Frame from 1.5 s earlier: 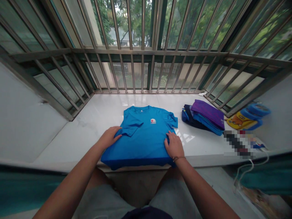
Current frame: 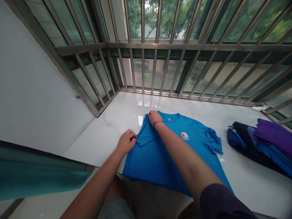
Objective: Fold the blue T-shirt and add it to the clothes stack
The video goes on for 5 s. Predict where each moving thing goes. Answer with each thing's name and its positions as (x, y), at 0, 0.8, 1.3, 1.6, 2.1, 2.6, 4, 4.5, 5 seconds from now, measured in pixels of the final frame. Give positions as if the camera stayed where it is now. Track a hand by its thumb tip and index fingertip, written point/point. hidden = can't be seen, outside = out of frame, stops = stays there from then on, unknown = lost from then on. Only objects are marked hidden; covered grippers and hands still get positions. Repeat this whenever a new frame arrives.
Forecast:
blue T-shirt: (170, 152) (170, 152) (170, 154) (170, 153) (167, 152) (167, 151) (176, 154) (176, 155) (169, 154)
left hand: (134, 138)/(137, 140) (139, 138)/(137, 136) (138, 137)/(136, 136) (137, 136)/(136, 136) (136, 136)/(135, 136) (136, 136)/(135, 137) (190, 119)/(187, 120) (184, 121)/(184, 117) (133, 185)/(139, 172)
right hand: (149, 114)/(150, 114) (214, 141)/(220, 144) unknown

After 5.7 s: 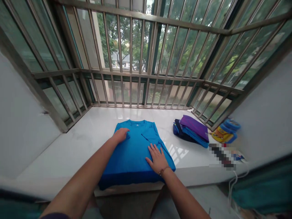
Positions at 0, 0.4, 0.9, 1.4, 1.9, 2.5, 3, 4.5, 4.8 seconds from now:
blue T-shirt: (136, 153) (136, 151) (133, 152) (135, 151) (136, 148) (134, 159) (136, 152) stops
left hand: (127, 134)/(130, 132) (128, 133)/(128, 135) (122, 128)/(122, 125) (120, 123)/(118, 124) (118, 123)/(118, 123) (116, 138)/(117, 135) (116, 127)/(114, 128) (113, 164)/(114, 159) (99, 157)/(98, 162)
right hand: (146, 157)/(148, 146) (146, 158)/(148, 146) (146, 159)/(147, 148) (150, 123)/(153, 124) (158, 125)/(158, 126) (155, 142)/(154, 138) (154, 124)/(153, 124) (167, 148)/(171, 149) (172, 145)/(171, 150)

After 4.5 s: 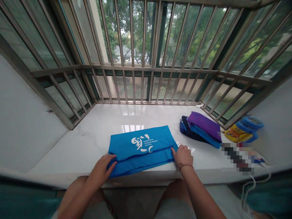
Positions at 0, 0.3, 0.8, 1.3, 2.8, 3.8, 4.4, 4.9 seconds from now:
blue T-shirt: (142, 150) (142, 150) (129, 150) (130, 152) (167, 158) (154, 163) (158, 149) (156, 154)
left hand: (116, 162)/(117, 156) (103, 155)/(102, 159) (103, 150)/(99, 157) (102, 150)/(100, 156) (130, 158)/(130, 151) (156, 146)/(160, 139) (153, 132)/(153, 132) (135, 145)/(137, 148)
right hand: (173, 146)/(177, 147) (178, 143)/(177, 148) (132, 139)/(131, 141) (112, 172)/(109, 160) (178, 145)/(179, 149) (165, 161)/(166, 165) (176, 150)/(172, 150) (160, 178)/(157, 171)

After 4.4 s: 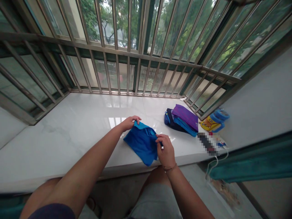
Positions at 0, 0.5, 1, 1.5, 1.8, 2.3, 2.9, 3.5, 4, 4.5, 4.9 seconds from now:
blue T-shirt: (142, 142) (140, 147) (141, 148) (168, 164) (181, 149) (157, 140) (159, 145) (154, 144) stops
left hand: (138, 125)/(138, 126) (119, 140)/(121, 143) (122, 137)/(121, 134) (121, 137)/(121, 135) (121, 137)/(121, 134) (121, 137)/(121, 135) (144, 142)/(147, 134) (138, 134)/(141, 133) (137, 133)/(138, 133) (135, 133)/(140, 133) (134, 132)/(139, 132)
right hand: (160, 142)/(156, 142) (144, 169)/(141, 163) (151, 161)/(143, 156) (180, 143)/(177, 142) (187, 137)/(185, 135) (172, 126)/(172, 127) (172, 142)/(171, 143) (167, 143)/(170, 136) (151, 161)/(148, 153) (155, 164)/(153, 160) (145, 168)/(143, 164)

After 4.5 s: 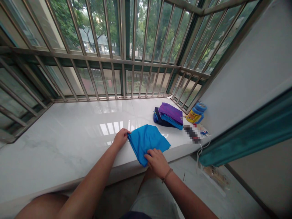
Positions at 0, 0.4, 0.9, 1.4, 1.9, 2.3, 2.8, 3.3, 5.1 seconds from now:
blue T-shirt: (148, 142) (147, 142) (147, 142) (144, 142) (143, 150) (143, 145) (143, 149) (201, 131) hidden
left hand: (126, 134)/(131, 134) (126, 134)/(130, 133) (124, 135)/(129, 134) (127, 134)/(129, 132) (133, 166)/(135, 149) (133, 137)/(130, 144) (126, 134)/(124, 138) (129, 138)/(127, 142) (128, 138)/(128, 141)
right hand: (147, 160)/(145, 157) (138, 166)/(136, 163) (141, 167)/(138, 158) (143, 159)/(138, 158) (156, 137)/(154, 141) (156, 139)/(156, 141) (156, 143)/(156, 147) (205, 119)/(206, 122) unknown

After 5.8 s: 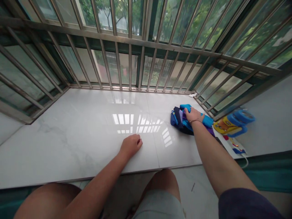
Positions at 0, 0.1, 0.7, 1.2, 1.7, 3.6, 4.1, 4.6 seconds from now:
left hand: (140, 140)/(138, 143) (140, 140)/(138, 143) (139, 140)/(138, 143) (139, 139)/(138, 143) (139, 139)/(138, 142) (140, 132)/(138, 136) stops
right hand: (185, 108)/(189, 109) (186, 108)/(191, 108) (187, 109)/(191, 108) (187, 109)/(191, 108) (187, 109)/(191, 108) (218, 150)/(224, 145) (221, 155)/(230, 150) (220, 155)/(230, 154)

